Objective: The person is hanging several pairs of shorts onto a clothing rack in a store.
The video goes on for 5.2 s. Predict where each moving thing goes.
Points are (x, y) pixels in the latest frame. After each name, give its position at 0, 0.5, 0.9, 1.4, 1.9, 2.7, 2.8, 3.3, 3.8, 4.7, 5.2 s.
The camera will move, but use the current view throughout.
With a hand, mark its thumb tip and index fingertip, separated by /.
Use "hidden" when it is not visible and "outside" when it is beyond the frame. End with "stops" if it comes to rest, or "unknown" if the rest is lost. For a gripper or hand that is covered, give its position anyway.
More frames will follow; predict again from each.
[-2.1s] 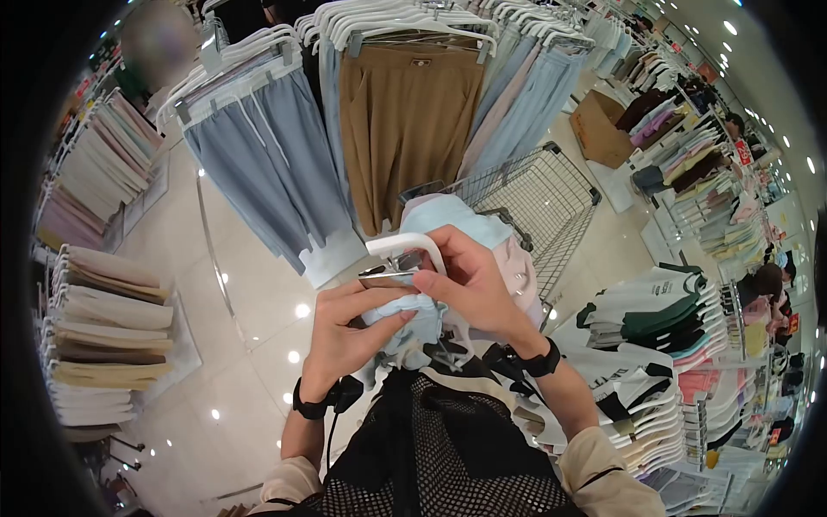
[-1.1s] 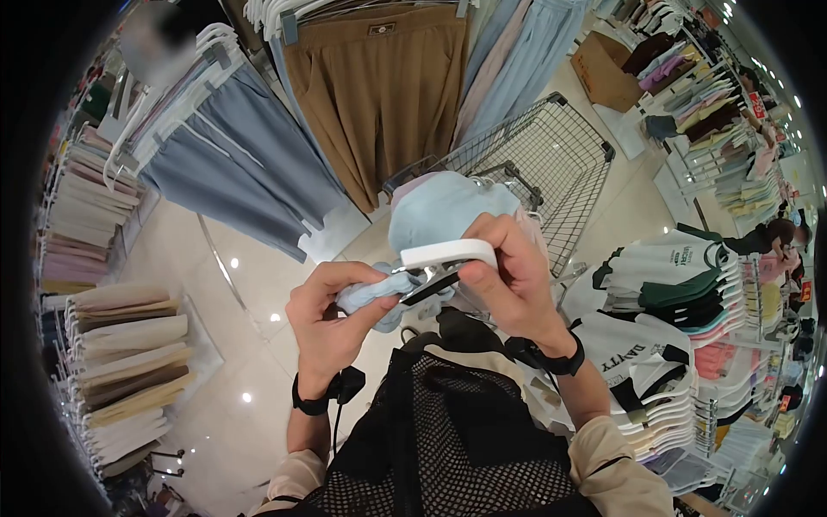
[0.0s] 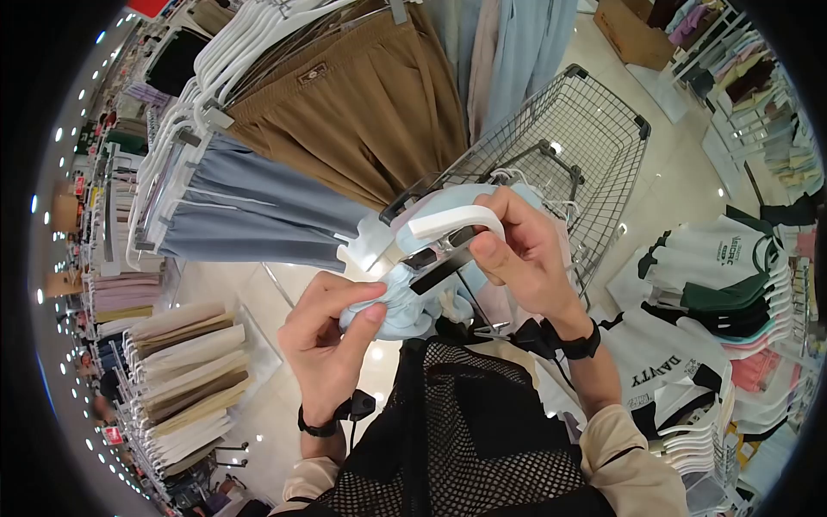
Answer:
light blue drawstring shorts: (403, 310) (356, 339) (285, 390) (268, 400) (239, 412) (300, 390) (302, 391) (283, 384) (268, 379) (294, 356) (275, 379)
white clip hanger: (459, 235) (389, 288) (298, 355) (261, 379) (248, 390) (294, 331) (296, 334) (273, 335) (293, 348) (307, 332) (278, 360)
left hand: (380, 311)/(376, 285) (342, 335)/(336, 317) (277, 382)/(266, 364) (272, 392)/(267, 373) (239, 400)/(223, 373) (213, 391)/(214, 367) (215, 388)/(217, 363) (199, 386)/(205, 363) (199, 376)/(204, 355) (270, 343)/(286, 345) (248, 395)/(228, 365)
right hand: (480, 246)/(469, 238) (391, 306)/(401, 293) (300, 375)/(313, 359) (261, 397)/(234, 351) (380, 344)/(389, 321) (395, 310)/(388, 311) (391, 311)/(385, 309) (385, 356)/(380, 340) (372, 303)/(374, 270) (340, 343)/(339, 328) (293, 378)/(289, 369)

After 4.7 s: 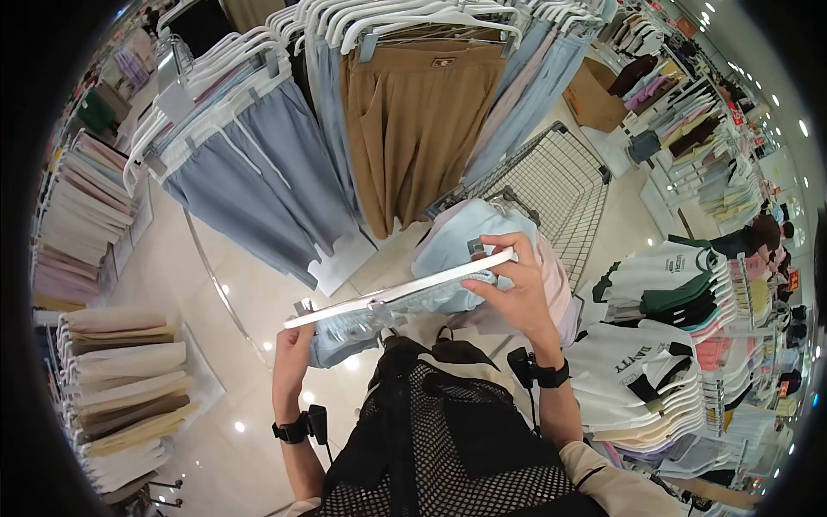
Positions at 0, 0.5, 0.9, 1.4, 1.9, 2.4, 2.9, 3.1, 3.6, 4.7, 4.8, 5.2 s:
light blue drawstring shorts: (368, 326) (370, 341) (377, 343) (379, 323) (379, 330) (372, 330) (366, 334) (366, 335) (373, 335) (393, 329) (397, 328) (411, 333)
white clip hanger: (394, 293) (384, 311) (387, 301) (359, 269) (361, 290) (357, 291) (358, 293) (355, 294) (361, 298) (376, 296) (377, 296) (393, 306)
left hand: (310, 321)/(324, 328) (370, 345)/(352, 296) (400, 318)/(404, 286) (364, 282)/(359, 258) (364, 300)/(366, 282) (359, 303)/(358, 287) (359, 303)/(358, 289) (355, 304)/(354, 287) (361, 309)/(362, 291) (384, 312)/(384, 281) (385, 312)/(381, 282) (395, 328)/(379, 306)
right hand: (468, 287)/(472, 269) (407, 333)/(408, 319) (411, 336)/(417, 321) (419, 324)/(425, 312) (404, 323)/(425, 317) (404, 312)/(420, 309) (400, 310)/(415, 307) (402, 314)/(416, 312) (406, 312)/(421, 311) (419, 309)/(434, 299) (414, 317)/(433, 301) (448, 326)/(449, 312)

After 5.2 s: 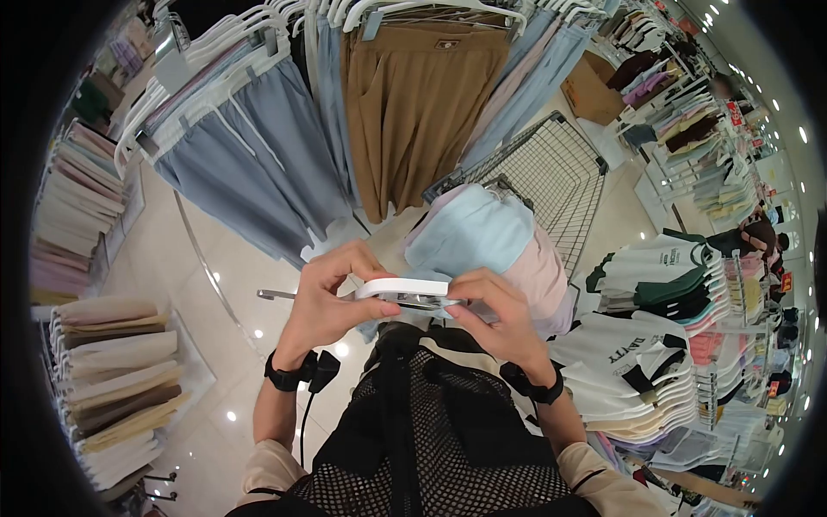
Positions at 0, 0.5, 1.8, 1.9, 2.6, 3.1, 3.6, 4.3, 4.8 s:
light blue drawstring shorts: (413, 317) (421, 309) (385, 280) (373, 277) (287, 250) (247, 169) stops
white clip hanger: (394, 288) (422, 284) (323, 224) (310, 220) (260, 164) (209, 63) (205, 67) (196, 68) (196, 68)
left hand: (397, 312)/(381, 288) (425, 305)/(406, 288) (259, 273)/(265, 258) (245, 280)/(251, 271) (152, 228)/(156, 234) (115, 129)/(122, 132) (139, 135)/(117, 135) (360, 251)/(363, 225) (494, 214)/(498, 198)
right hand: (451, 310)/(453, 295) (470, 297)/(479, 288) (422, 230)/(417, 213) (407, 212)/(396, 206) (377, 132)/(370, 118) (291, 15)/(291, 21) (252, 65)/(302, 32) (527, 243)/(524, 233) (531, 206)/(534, 212)

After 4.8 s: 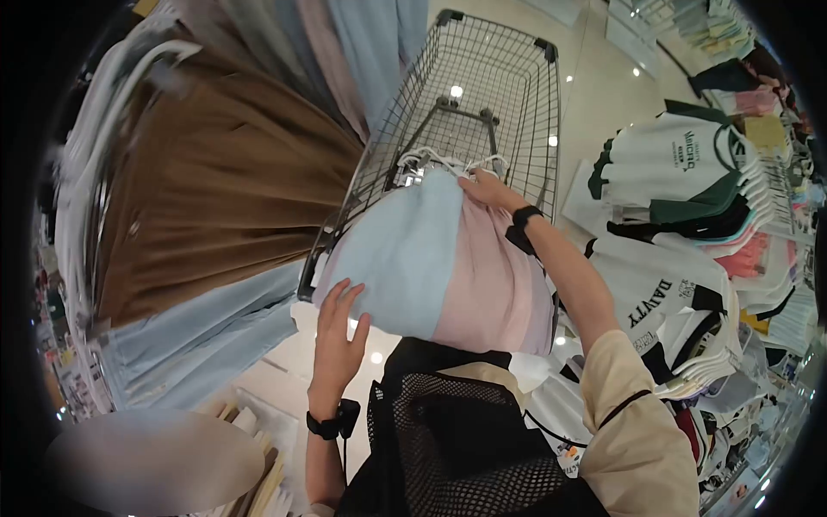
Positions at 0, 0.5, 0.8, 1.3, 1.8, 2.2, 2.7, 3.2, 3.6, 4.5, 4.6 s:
light blue drawstring shorts: (398, 252) (386, 255) (397, 232) (384, 275) (327, 318) (324, 436) (280, 442) (328, 449) (391, 355) (400, 365) (400, 359)
left hand: (365, 318)/(361, 289) (399, 284)/(397, 260) (396, 279)/(379, 245) (366, 291)/(361, 269) (253, 416)/(243, 390) (237, 492)/(223, 480) (206, 483)/(194, 476) (245, 495)/(229, 480) (292, 406)/(281, 388) (337, 255)/(320, 261) (338, 254)/(322, 259)
right hand: (460, 176)/(472, 170) (438, 177)/(443, 177) (435, 162)/(437, 151) (441, 343)/(436, 329) (421, 318)/(419, 285) outside/(372, 514) outside outside/(363, 512) (464, 370)/(471, 364) (461, 182)/(463, 181) (460, 170)/(462, 166)

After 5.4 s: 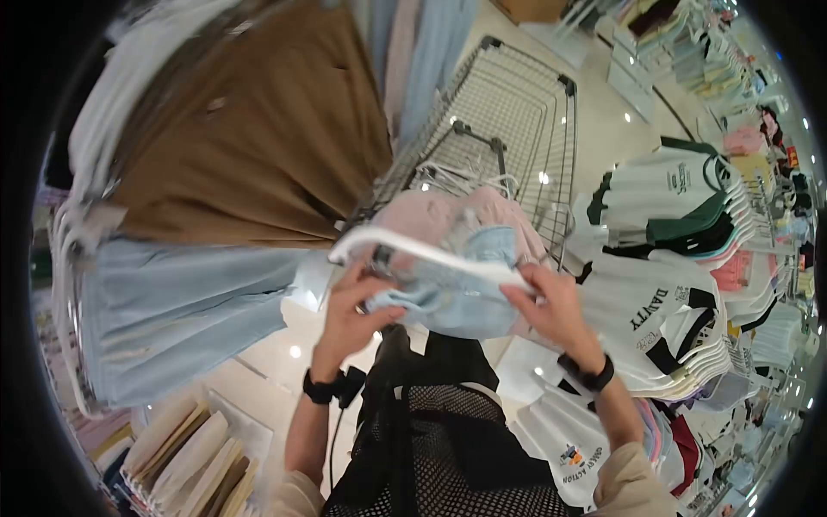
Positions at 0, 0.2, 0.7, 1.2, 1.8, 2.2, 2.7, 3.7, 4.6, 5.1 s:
light blue drawstring shorts: (452, 295) (378, 381) (278, 443) (252, 462) (253, 462) (256, 468) (262, 472) (247, 468) (358, 399) (397, 380)
white clip hanger: (465, 265) (413, 336) (318, 397) (283, 410) (249, 446) (256, 449) (266, 457) (289, 440) (395, 378) (449, 445)
left hand: (400, 308)/(393, 284) (356, 402)/(346, 385) (296, 459)/(280, 446) (267, 470)/(251, 460) (266, 471)/(256, 459) (267, 476)/(259, 464) (274, 481)/(265, 466) (267, 479)/(255, 471) (362, 442)/(344, 437) (392, 467)/(368, 464)
right hand: (508, 290)/(521, 278) (451, 368)/(466, 357) (371, 403)/(377, 388) (343, 405)/(342, 388) (335, 443)/(339, 416) (277, 464)/(255, 436) (284, 467)/(267, 447) (295, 455)/(292, 438) (405, 396)/(382, 375) (454, 454)/(432, 439)

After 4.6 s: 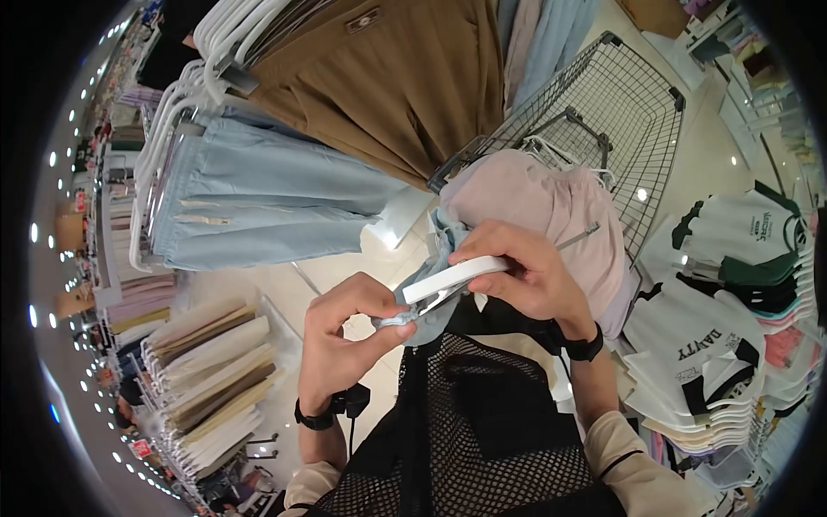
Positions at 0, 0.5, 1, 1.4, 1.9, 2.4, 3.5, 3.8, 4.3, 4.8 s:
light blue drawstring shorts: (426, 284) (469, 276) (397, 322) (361, 358) (400, 421) (433, 461) (443, 368) (443, 349) (481, 332) (463, 333)
white clip hanger: (468, 271) (498, 336) (409, 372) (376, 401) (421, 455) (472, 449) (585, 384) (506, 314) (497, 254) (448, 266)
left hand: (413, 328)/(399, 316) (431, 360)/(412, 345) (377, 392)/(348, 377) (347, 416)/(316, 405) (382, 453)/(370, 436) (433, 458)/(436, 428) (455, 494)/(387, 437) (378, 436)/(330, 387) (349, 367)/(338, 319) (337, 339)/(343, 323)
right hand: (471, 292)/(458, 265) (499, 349)/(486, 323) (407, 390)/(392, 364) (375, 418)/(361, 393) (419, 464)/(416, 449) (464, 469)/(457, 455) (499, 224)/(476, 210) (527, 272)/(509, 250) (594, 290)/(594, 242) (572, 310)/(560, 284)

